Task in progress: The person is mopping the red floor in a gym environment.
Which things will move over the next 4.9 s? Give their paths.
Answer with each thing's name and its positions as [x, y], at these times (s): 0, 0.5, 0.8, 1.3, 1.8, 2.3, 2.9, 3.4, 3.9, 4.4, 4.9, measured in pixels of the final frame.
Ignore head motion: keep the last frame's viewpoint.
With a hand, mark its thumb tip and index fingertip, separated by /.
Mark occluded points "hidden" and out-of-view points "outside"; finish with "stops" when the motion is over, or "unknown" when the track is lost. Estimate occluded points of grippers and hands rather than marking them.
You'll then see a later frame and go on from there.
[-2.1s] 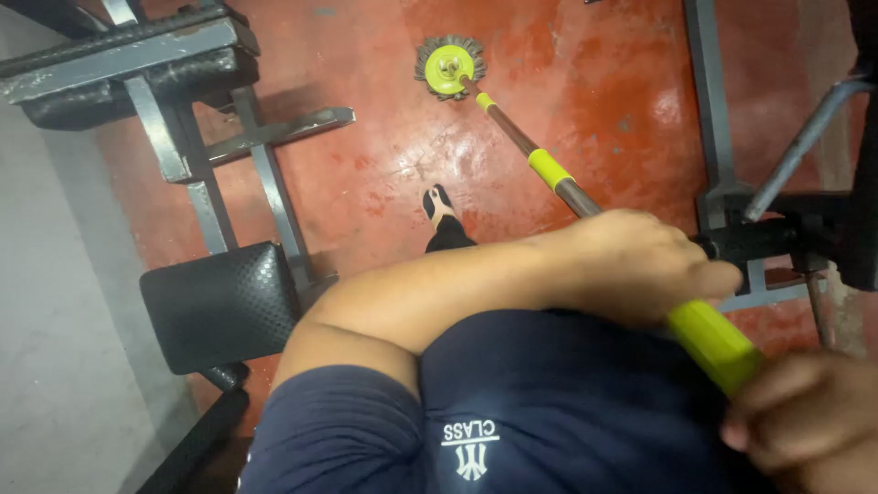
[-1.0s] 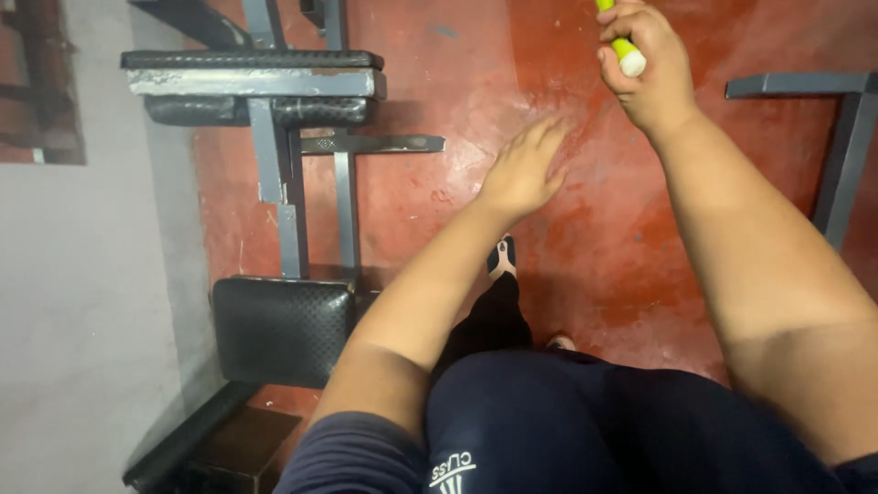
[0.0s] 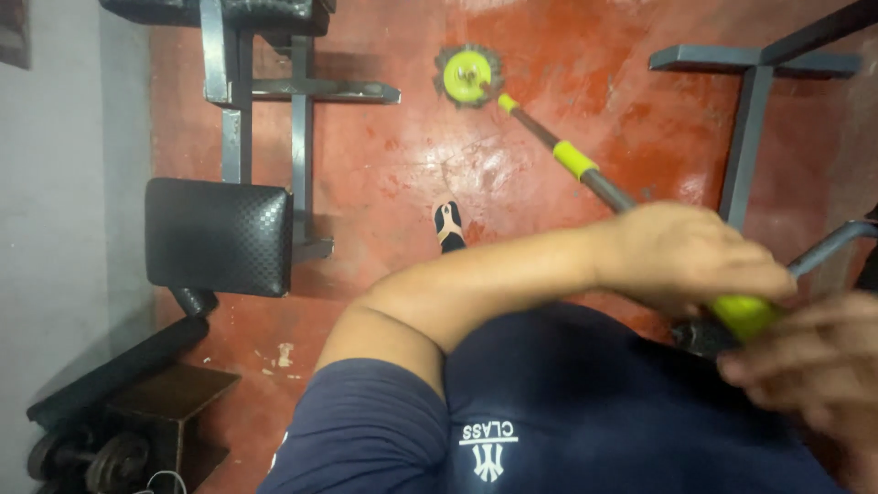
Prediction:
spin mop with lime-green handle: [573, 159] outside outside [535, 209] [554, 205] outside outside outside outside outside outside
left hand: [706, 309]/[777, 293] [555, 82]/[550, 65] [526, 56]/[521, 42] [655, 298]/[651, 283] [688, 288]/[691, 271] [579, 42]/[572, 18] [671, 14]/outside outside outside outside outside
right hand: [795, 396]/[785, 393] [535, 92]/[537, 100] [501, 75]/[502, 81] [681, 407]/[675, 399] [741, 384]/[729, 377] [585, 41]/[579, 35] [710, 3]/outside outside outside outside outside

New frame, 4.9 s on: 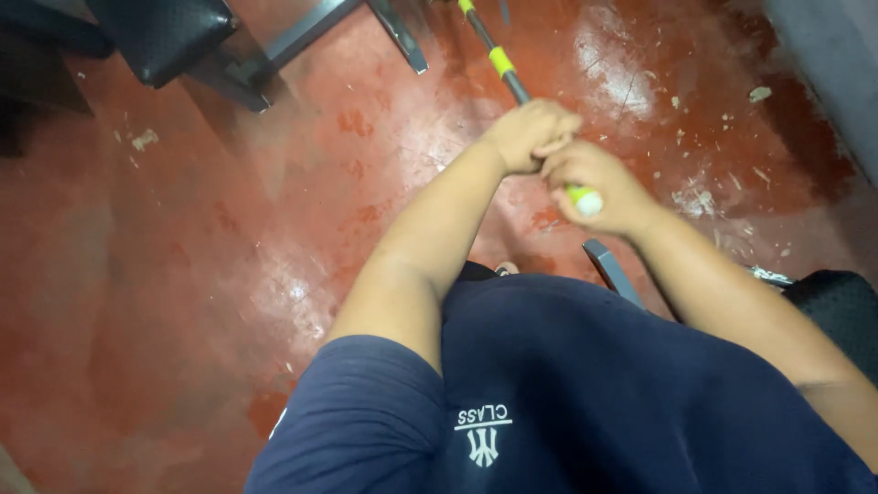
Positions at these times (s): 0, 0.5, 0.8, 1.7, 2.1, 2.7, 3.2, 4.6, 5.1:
spin mop with lime-green handle: [501, 62] [506, 87] [491, 70] [448, 142] [336, 195] [219, 425] outside [275, 396] outside
left hand: [563, 152]/[562, 138] [596, 163]/[574, 163] [564, 147]/[557, 135] [515, 289]/[513, 264] [394, 301]/[388, 280] [251, 489]/[250, 465] outside [178, 452]/[179, 446] outside
right hand: [558, 194]/[563, 191] [589, 221]/[590, 225] [550, 203]/[560, 194] [445, 418]/[438, 392] [247, 444]/[277, 367] outside outside [266, 371]/[278, 374] [32, 452]/[39, 460]

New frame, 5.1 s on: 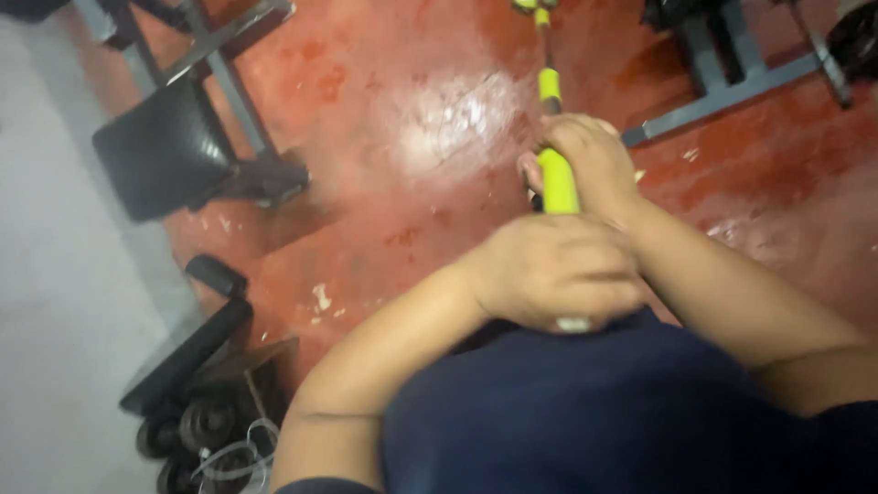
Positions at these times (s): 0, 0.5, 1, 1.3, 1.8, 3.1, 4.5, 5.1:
spin mop with lime-green handle: [549, 85] [580, 205] outside outside [608, 209] [686, 238] [517, 401] [542, 282]
left hand: [610, 300]/[630, 287] [678, 473]/outside [641, 144]/[662, 123] [629, 108]/[657, 80] [591, 379]/[606, 382] [681, 437]/[700, 432] outside [609, 442]/[628, 431]
right hand: [534, 159]/[541, 131] [556, 252]/[569, 242] [590, 54]/[597, 35] [588, 27]/[595, 7] [560, 250]/[571, 239] [627, 277]/[637, 271] [511, 415]/[515, 404] [546, 320]/[542, 301]

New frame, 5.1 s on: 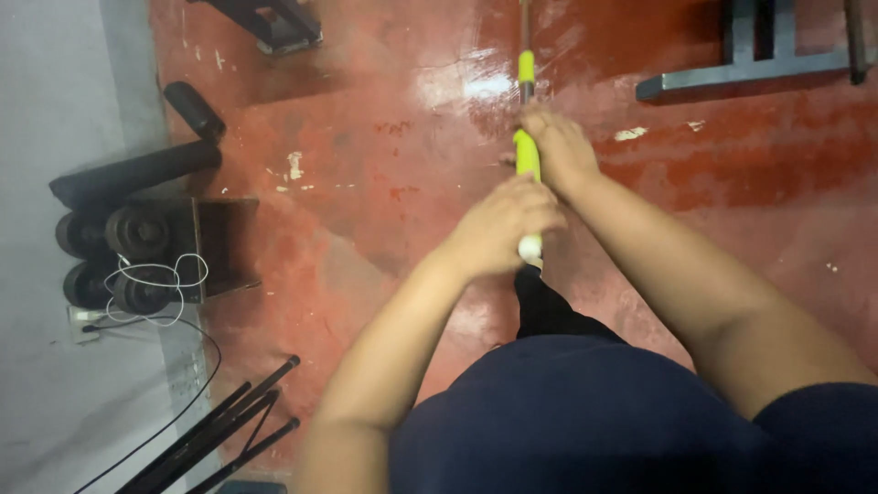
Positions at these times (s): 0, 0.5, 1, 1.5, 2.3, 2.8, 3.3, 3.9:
spin mop with lime-green handle: [527, 67] [542, 438] [544, 322] outside outside outside outside [599, 131]
left hand: [538, 242]/[561, 229] outside outside [630, 68]/[619, 64] outside outside outside [746, 279]/[754, 240]
right hand: [516, 152]/[518, 126] [552, 404]/[554, 358] [529, 307]/[525, 315] [645, 60]/[636, 4] outside outside outside [764, 99]/[733, 101]

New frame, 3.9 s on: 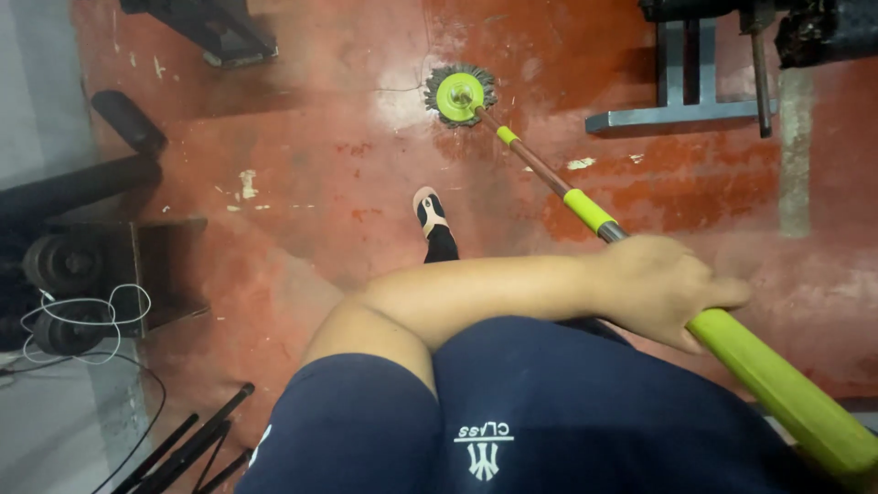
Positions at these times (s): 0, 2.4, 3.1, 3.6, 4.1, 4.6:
spin mop with lime-green handle: [587, 210] [442, 39] [360, 11] [560, 256] [541, 246] [360, 75]
left hand: [708, 342]/[715, 310] [559, 129]/[562, 108] [452, 117]/[414, 50] [690, 348]/[709, 316] [659, 316]/[661, 294] [445, 116]/[441, 89]
right hand: [740, 230]/[712, 220] [595, 183]/[577, 178] [470, 132]/[460, 137] unknown

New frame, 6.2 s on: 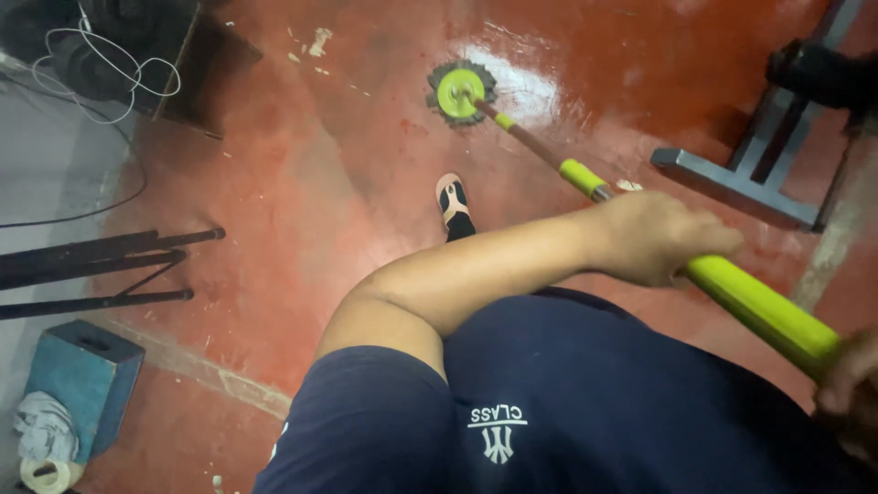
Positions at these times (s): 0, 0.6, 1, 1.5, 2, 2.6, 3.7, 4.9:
spin mop with lime-green handle: [582, 177] outside outside [556, 177] [511, 179] [325, 73] [578, 353] [301, 204]
left hand: [689, 280]/[738, 254] outside [506, 11]/outside [679, 214]/[690, 191] [645, 198]/[631, 190] [416, 106]/[410, 91] [720, 382]/[757, 356] [412, 218]/[362, 188]
right hand: [806, 401]/[818, 398] outside/[537, 14] [514, 34]/[510, 45] [858, 248]/[830, 248] [830, 332]/[762, 335] [445, 167]/[426, 163] outside [442, 247]/[439, 246]

